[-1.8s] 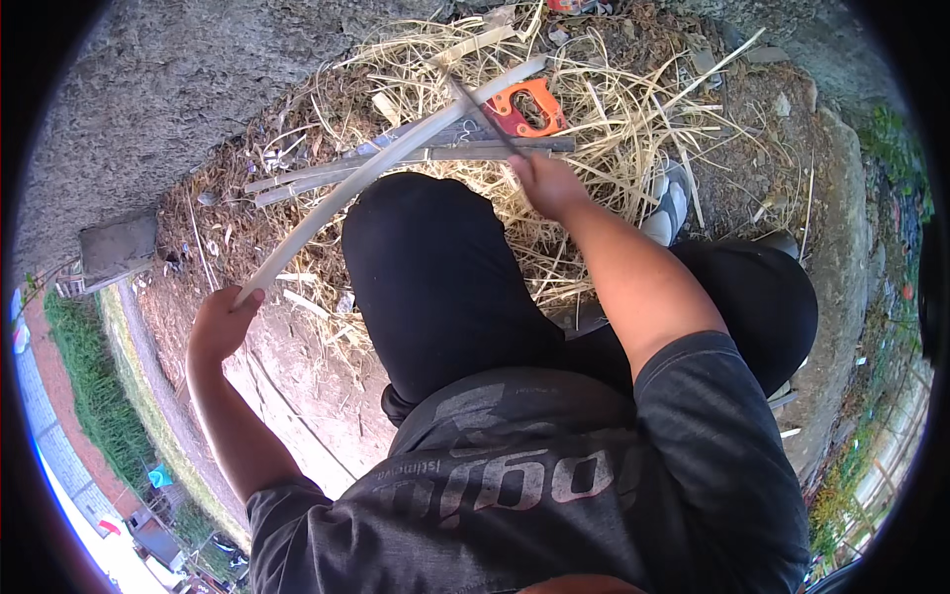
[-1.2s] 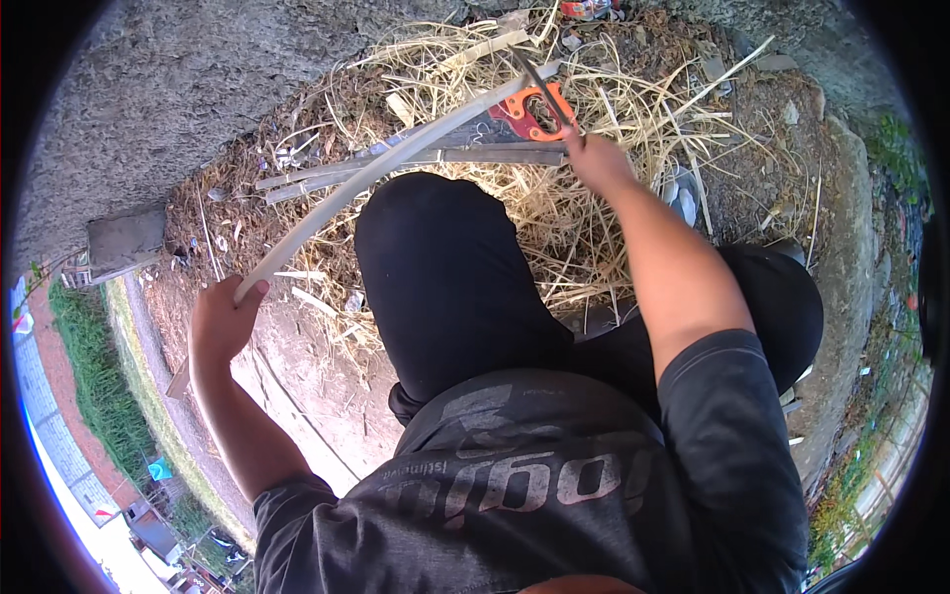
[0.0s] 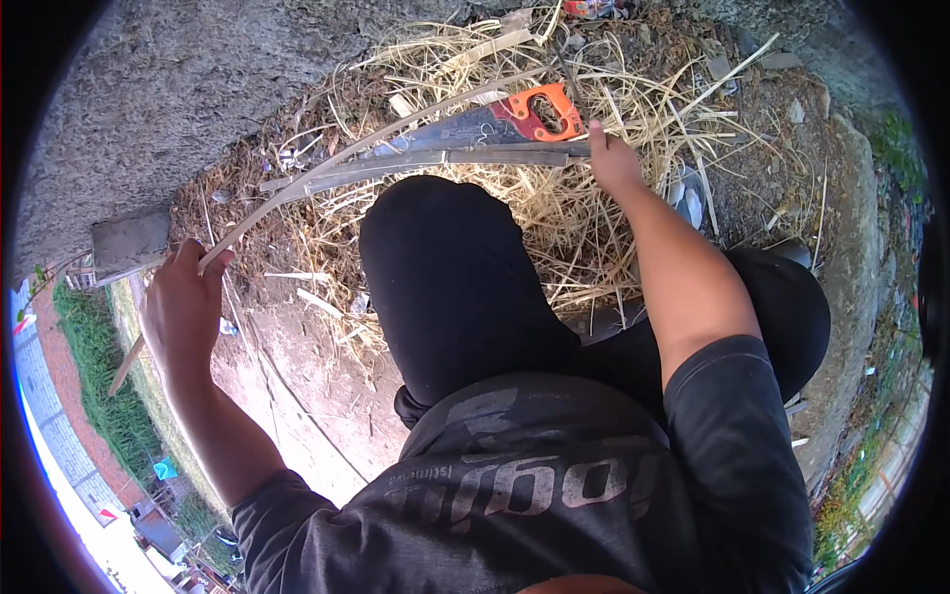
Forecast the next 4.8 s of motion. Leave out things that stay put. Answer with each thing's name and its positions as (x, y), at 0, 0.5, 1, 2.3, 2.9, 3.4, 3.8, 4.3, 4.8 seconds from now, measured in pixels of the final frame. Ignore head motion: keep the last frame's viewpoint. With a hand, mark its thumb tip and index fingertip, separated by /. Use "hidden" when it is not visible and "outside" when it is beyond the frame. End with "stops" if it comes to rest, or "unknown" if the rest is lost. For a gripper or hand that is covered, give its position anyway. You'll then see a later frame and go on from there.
long bamboo strip: (304, 177) (309, 173) (303, 165) (291, 165) (278, 179) (308, 172) (308, 196) (317, 203) (309, 212)
long knife with wooden handle: (576, 97) (490, 88) (455, 103) (554, 92) (537, 79) (456, 100) (538, 90) (537, 95) (532, 81)
left hand: (221, 245)/(198, 268) (224, 246)/(204, 265) (214, 239)/(194, 256) (211, 230)/(182, 257) (218, 228)/(196, 248) (225, 242)/(208, 262) (234, 264)/(217, 285) (245, 273)/(229, 293) (231, 303)/(221, 318)
right hand: (581, 120)/(585, 144) (524, 125)/(533, 139) (487, 127)/(495, 145) (551, 116)/(556, 132) (546, 107)/(555, 128) (503, 129)/(518, 147) (558, 120)/(569, 146) (555, 120)/(562, 142) (547, 118)/(560, 137)

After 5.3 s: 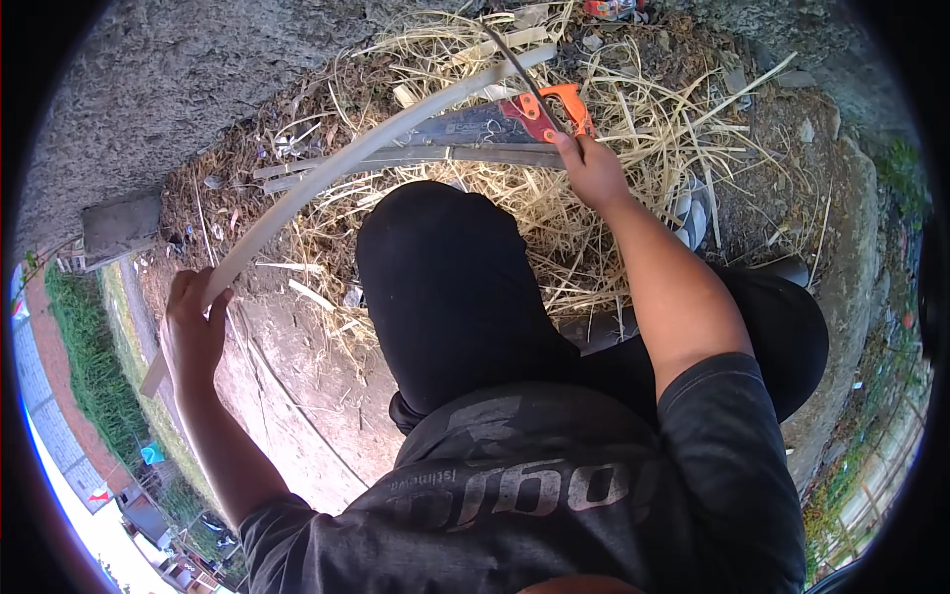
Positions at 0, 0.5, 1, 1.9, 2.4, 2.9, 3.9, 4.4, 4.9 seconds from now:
long bamboo strip: (297, 199) (279, 172) (285, 173) (311, 194) (301, 197) (299, 208) (303, 216) (293, 191) (292, 176)
long knife with wooden handle: (531, 85) (398, 95) (418, 97) (553, 74) (479, 93) (470, 108) (407, 133) (463, 110) (544, 93)
left hand: (220, 288)/(211, 266) (185, 254)/(177, 275) (192, 258)/(184, 283) (227, 282)/(219, 297) (211, 285)/(203, 308) (204, 296)/(201, 326) (225, 296)/(218, 320) (204, 272)/(193, 300) (196, 254)/(181, 289)
right hand: (557, 132)/(570, 152) (465, 140)/(490, 152) (465, 133)/(486, 151) (566, 107)/(574, 139) (511, 132)/(525, 148) (507, 150)/(519, 157) (465, 169)/(486, 174) (462, 144)/(485, 137) (543, 136)/(552, 131)

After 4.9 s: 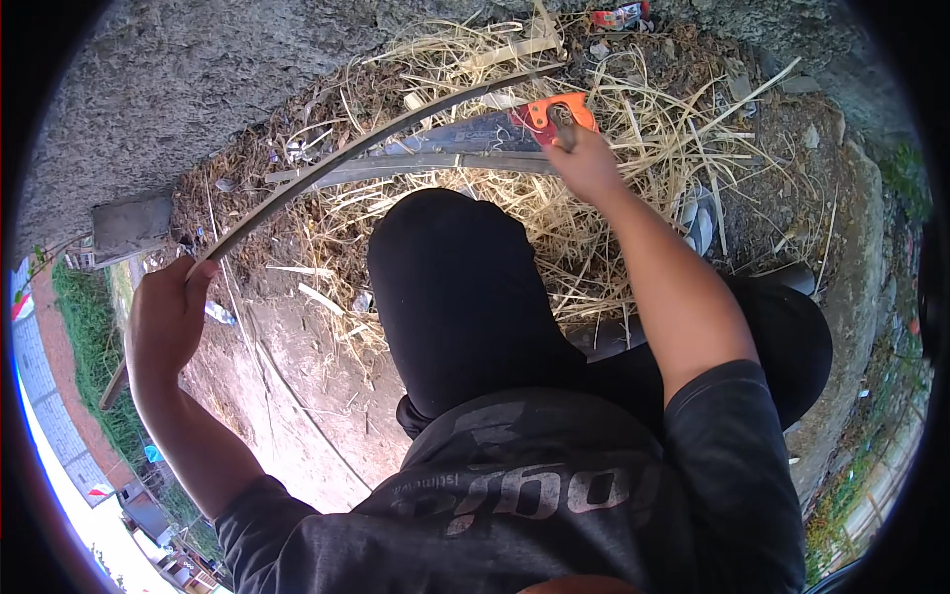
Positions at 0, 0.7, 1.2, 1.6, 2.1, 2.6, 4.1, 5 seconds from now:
long knife with wooden handle: (549, 101) (494, 92) (551, 92) (444, 127) (446, 120) (396, 135) (529, 94) (520, 98)
left hand: (207, 255)/(192, 288) (204, 254)/(186, 288) (209, 253)/(194, 292) (222, 264)/(216, 298) (219, 267)/(210, 301) (216, 266)/(202, 298) (200, 245)/(177, 258) (219, 262)/(195, 269)
right hand: (549, 144)/(558, 139) (523, 154)/(528, 146) (563, 160)/(568, 153) (501, 188)/(508, 182) (503, 180)/(503, 171) (471, 184)/(481, 172) (554, 159)/(560, 157) (554, 166)/(558, 159)

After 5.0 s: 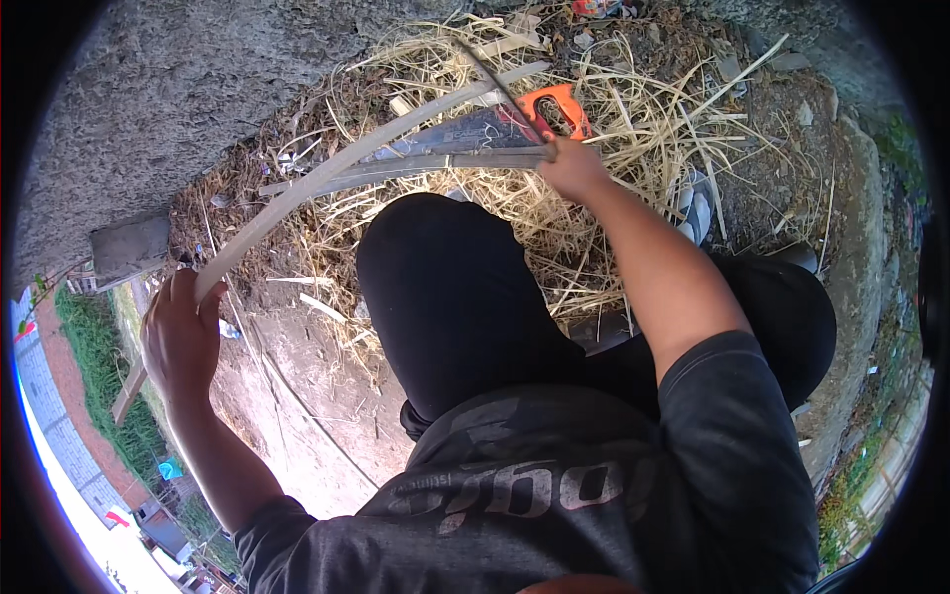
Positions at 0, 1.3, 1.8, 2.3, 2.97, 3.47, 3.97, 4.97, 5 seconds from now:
long bamboo strip: (300, 192) (284, 213) (282, 223) (282, 227) (279, 242) (294, 265) (299, 261) (320, 270) (321, 270)
long knife with wooden handle: (508, 94) (537, 97) (498, 101) (528, 105) (488, 117) (497, 110) (463, 143) (520, 120) (521, 120)
left hand: (215, 279)/(193, 287) (190, 313)/(183, 344) (196, 319)/(188, 338) (202, 317)/(191, 334) (196, 339)/(190, 351) (218, 351)/(212, 375) (222, 348)/(216, 372) (255, 353)/(249, 373) (256, 354)/(251, 373)
right hand: (545, 160)/(549, 153) (566, 163)/(573, 159) (541, 157)/(547, 153) (559, 163)/(567, 160) (531, 179)/(537, 175) (538, 178)/(543, 174) (525, 189)/(529, 186) (534, 173)/(546, 173) (533, 176)/(546, 176)

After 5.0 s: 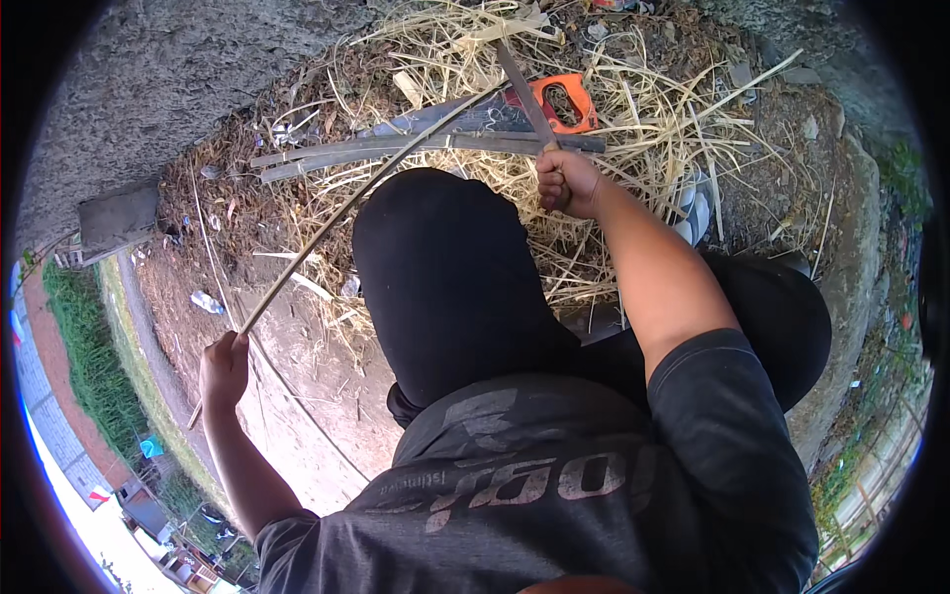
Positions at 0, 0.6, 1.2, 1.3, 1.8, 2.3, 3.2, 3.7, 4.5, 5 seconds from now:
long bamboo strip: (312, 245) (319, 241) (317, 170) (311, 171) (324, 161) (365, 151) (355, 173) (354, 29) hidden hidden
long knife with wooden handle: (530, 104) (477, 131) outside outside outside hidden outside outside hidden hidden
left hand: (241, 330)/(234, 351) (247, 330)/(241, 351) (218, 334)/(214, 335) (214, 334)/(208, 332) (211, 343)/(194, 331) (216, 348)/(202, 336) (191, 311)/(160, 302) (258, 82)/(218, 20) (613, 113)/(531, 13) outside
right hand: (537, 161)/(550, 162) (522, 192)/(540, 186) (555, 9)/(569, 8) outside outside outside (728, 3)/(743, 7) (614, 56)/(608, 14) outside unknown

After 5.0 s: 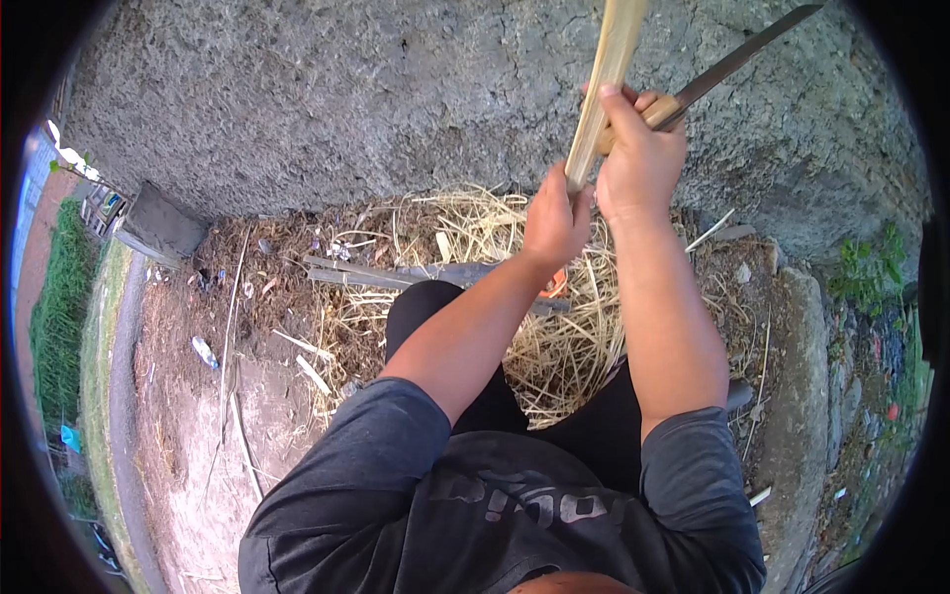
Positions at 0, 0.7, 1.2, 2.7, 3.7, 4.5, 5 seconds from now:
long bamboo strip: (612, 62) (436, 236) (382, 300) (369, 301) (363, 325) (375, 330) (362, 316)
long knife with wooden handle: (712, 74) (618, 186) (579, 228) (499, 273) (496, 268) (514, 276) (469, 265)
left hand: (585, 192)/(564, 156) (379, 294)/(344, 289) (365, 312)/(338, 325) (342, 318)/(311, 326) (341, 332)/(315, 360) (357, 345)/(330, 363) (342, 332)/(323, 339)
right hand: (608, 83)/(634, 100) (705, 206)/(705, 219) (582, 225)/(591, 251) (517, 307)/(530, 314) (516, 302)/(529, 312) (529, 303)/(542, 316) (495, 295)/(508, 304)

